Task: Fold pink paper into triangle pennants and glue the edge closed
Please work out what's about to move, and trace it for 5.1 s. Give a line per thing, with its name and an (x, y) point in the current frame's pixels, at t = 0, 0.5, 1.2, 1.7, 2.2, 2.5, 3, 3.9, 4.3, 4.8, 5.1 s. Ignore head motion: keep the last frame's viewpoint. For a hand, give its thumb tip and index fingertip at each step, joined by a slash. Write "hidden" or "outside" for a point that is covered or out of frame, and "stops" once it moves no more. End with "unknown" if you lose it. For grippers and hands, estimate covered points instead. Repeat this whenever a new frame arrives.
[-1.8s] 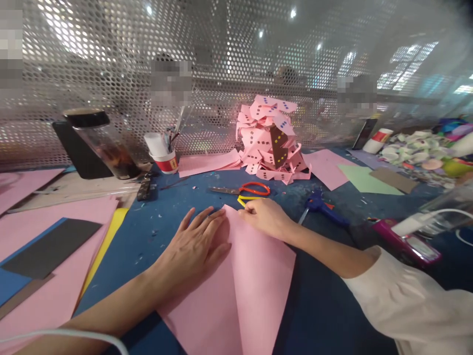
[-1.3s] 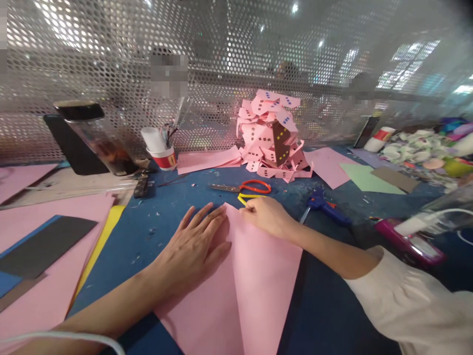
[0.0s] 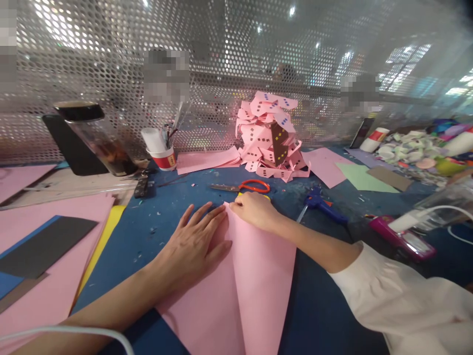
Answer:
creased pink paper sheet: (234, 285) (233, 284) (227, 288) (228, 290) (225, 291) (228, 291) stops
left hand: (227, 241)/(228, 214) (227, 238)/(227, 211) (218, 212)/(215, 214) (217, 210)/(215, 215) (212, 210)/(212, 212) (221, 230)/(226, 229) (219, 232)/(227, 225) (219, 232)/(225, 225) (215, 234)/(223, 228) (215, 238)/(226, 226) (216, 256)/(229, 243)
right hand: (233, 203)/(238, 214) (230, 203)/(237, 215) (218, 202)/(219, 206) (215, 206)/(219, 209) (218, 208)/(223, 214) (223, 211)/(227, 212) (229, 212)/(228, 211) (231, 214)/(227, 212) (231, 214)/(227, 212) (229, 219)/(232, 213) (246, 230)/(248, 226)

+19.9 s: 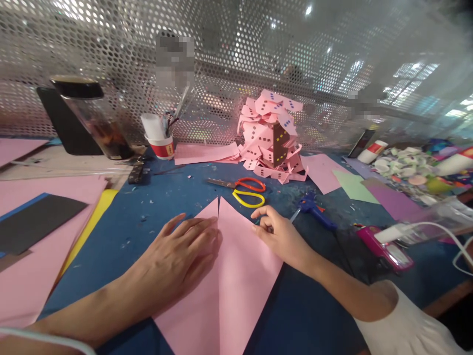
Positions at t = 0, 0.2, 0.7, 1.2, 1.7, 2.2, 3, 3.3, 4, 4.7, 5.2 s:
creased pink paper sheet: (219, 270) (219, 269) (219, 271) (215, 265) (215, 265) (215, 263) (215, 260) (216, 260) (218, 250) stops
right hand: (253, 227)/(253, 220) (255, 228)/(254, 221) (255, 228)/(255, 223) (256, 227)/(256, 219) (256, 231)/(254, 223) (257, 229)/(257, 222) (257, 229)/(256, 220) (258, 232)/(255, 223) (262, 221)/(261, 215) (262, 217)/(263, 209) (262, 222)/(261, 214)

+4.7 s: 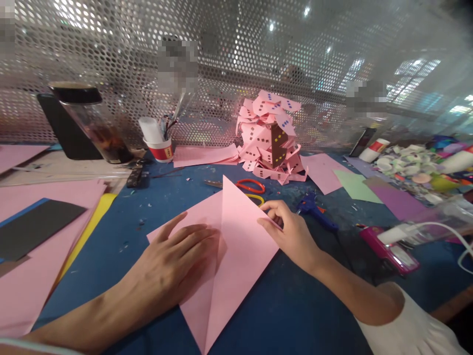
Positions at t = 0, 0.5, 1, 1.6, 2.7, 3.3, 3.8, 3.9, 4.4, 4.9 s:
creased pink paper sheet: (218, 249) (218, 250) (218, 251) (217, 248) (217, 247) (217, 245) (218, 245) (217, 245) (217, 242) (216, 237)
right hand: (261, 219)/(262, 211) (261, 224)/(260, 215) (263, 226)/(259, 219) (260, 224)/(261, 215) (262, 222)/(262, 214) (262, 228)/(258, 225) (263, 228)/(260, 226) (263, 227)/(260, 225) (260, 224)/(261, 221) (257, 224)/(253, 224)

